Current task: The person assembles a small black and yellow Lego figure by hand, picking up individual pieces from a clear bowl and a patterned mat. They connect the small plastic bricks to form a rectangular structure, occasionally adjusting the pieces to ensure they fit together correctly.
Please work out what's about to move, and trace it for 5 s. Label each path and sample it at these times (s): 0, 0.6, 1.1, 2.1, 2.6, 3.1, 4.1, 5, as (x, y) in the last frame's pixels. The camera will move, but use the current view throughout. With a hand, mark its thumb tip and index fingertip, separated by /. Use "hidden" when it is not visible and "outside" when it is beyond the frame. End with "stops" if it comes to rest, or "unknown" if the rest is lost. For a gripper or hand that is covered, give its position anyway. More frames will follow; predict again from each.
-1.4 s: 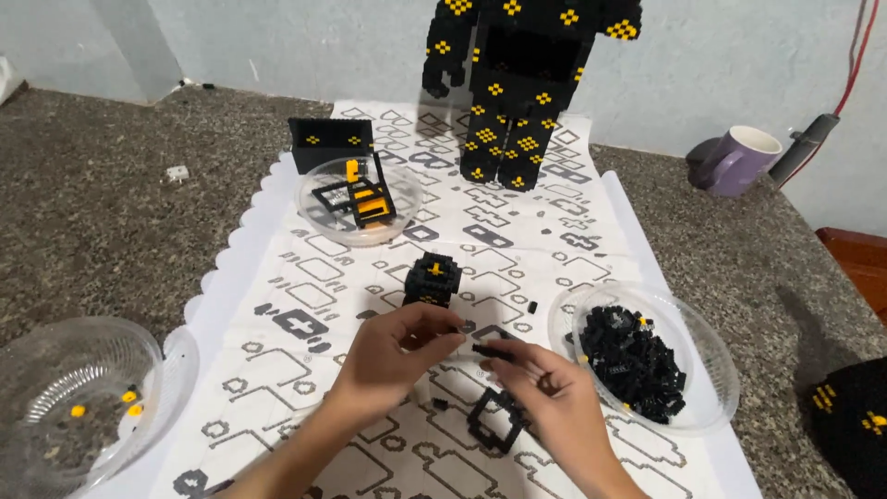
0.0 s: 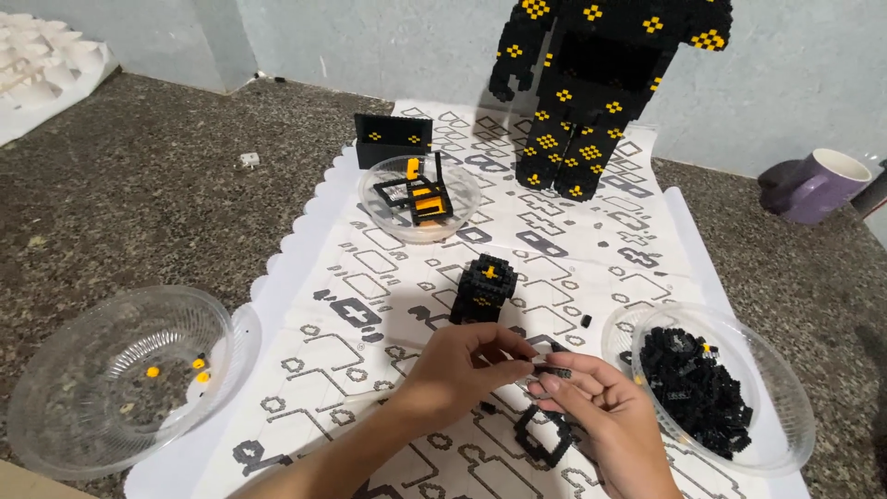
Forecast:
short black Lego brick strip: (552, 370) (545, 371) (547, 372) (545, 374) (544, 374) (544, 375) (545, 377) (518, 389)
left hand: (530, 365)/(532, 362) (528, 352)/(531, 345) (532, 355)/(536, 352) (533, 360)/(537, 353) (533, 359)/(534, 357) (533, 362)/(533, 358) (533, 365)/(533, 356) (494, 358)/(505, 369)
right hand: (549, 383)/(546, 360) (547, 385)/(545, 359) (547, 386)/(544, 358) (546, 388)/(542, 359) (547, 388)/(542, 361) (548, 389)/(542, 364) (548, 387)/(542, 367) (532, 399)/(531, 368)

